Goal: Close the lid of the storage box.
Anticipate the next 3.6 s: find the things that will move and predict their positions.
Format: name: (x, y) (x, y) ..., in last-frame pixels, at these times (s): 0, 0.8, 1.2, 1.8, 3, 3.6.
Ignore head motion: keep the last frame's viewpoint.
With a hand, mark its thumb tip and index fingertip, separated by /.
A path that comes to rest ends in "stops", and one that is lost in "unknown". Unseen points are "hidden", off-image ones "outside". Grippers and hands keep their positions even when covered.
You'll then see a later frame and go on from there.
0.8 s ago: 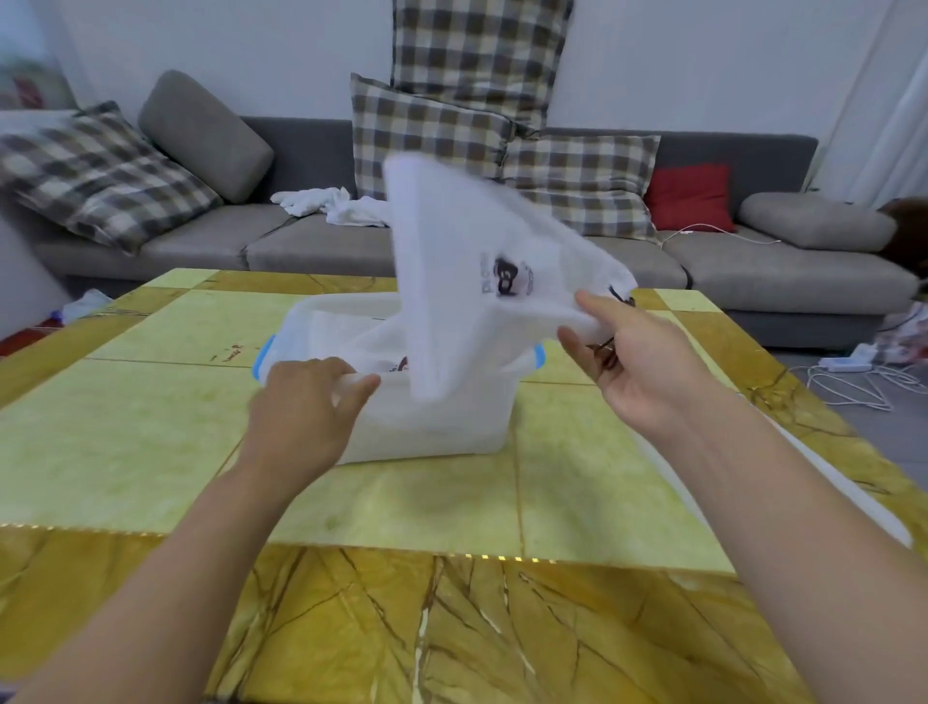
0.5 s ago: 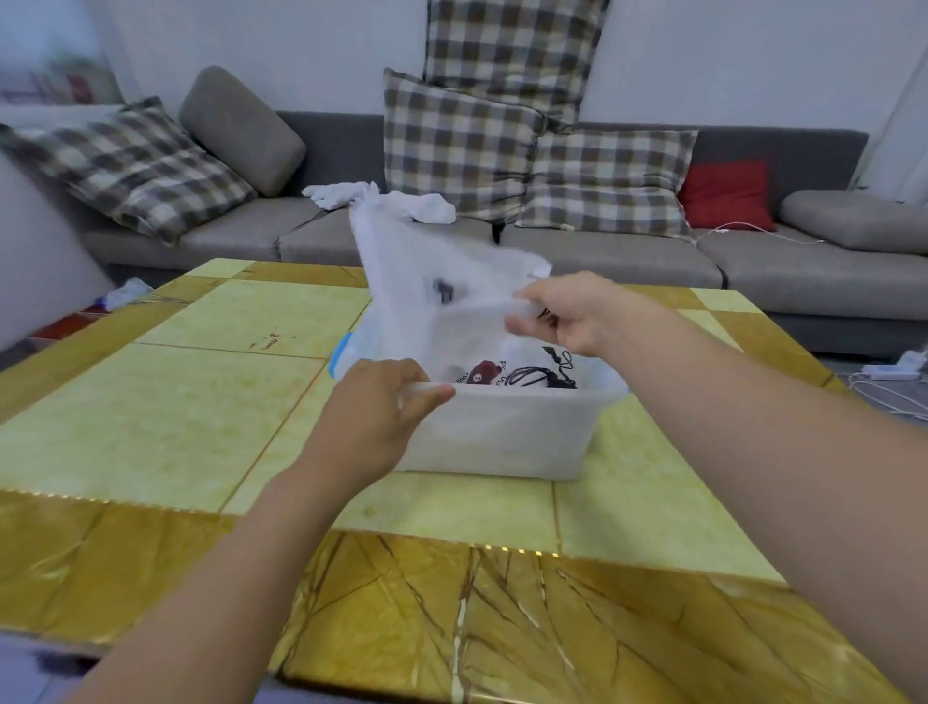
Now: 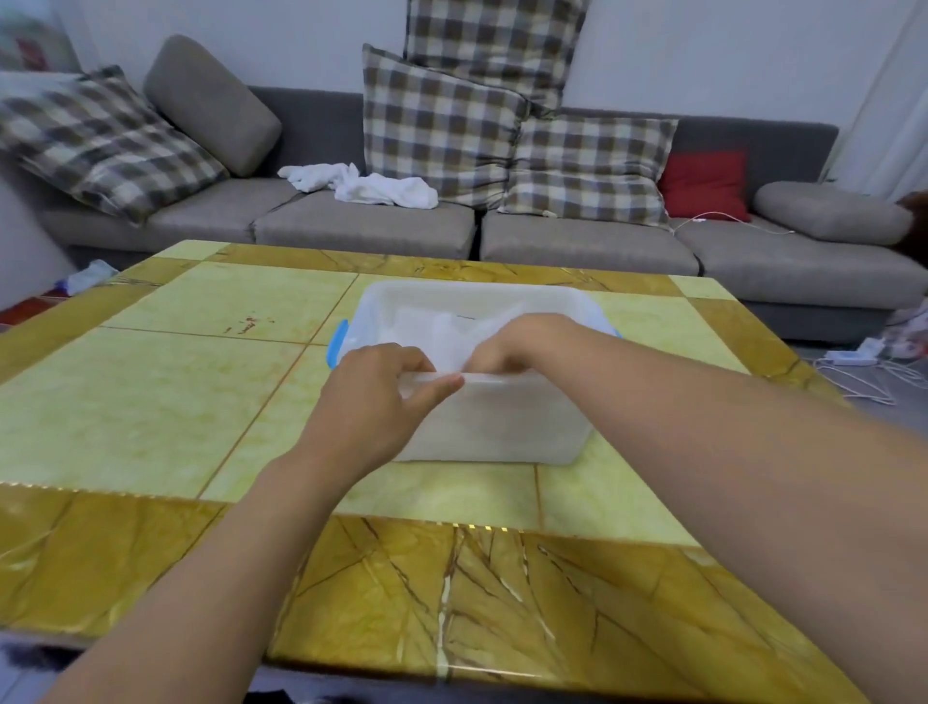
white drawstring bag: (452, 340) (526, 348) (526, 348) hidden hidden hidden
translucent lid with blue handle: hidden (759, 469) (752, 472) (548, 317) (534, 334) (537, 315)
translucent storage box with blue latches: (476, 386) (517, 390) (516, 388) (539, 404) (522, 397) (516, 375)
left hand: (459, 370)/(435, 387) (487, 373)/(473, 392) (441, 348)/(396, 317) (376, 298)/(443, 327) (401, 340)/(400, 350) (400, 265)/(355, 245)
right hand: (448, 386)/(472, 382) (708, 436)/(730, 449) (708, 444)/(718, 441) (546, 292)/(552, 309) (644, 345)/(658, 350) (634, 285)/(649, 277)

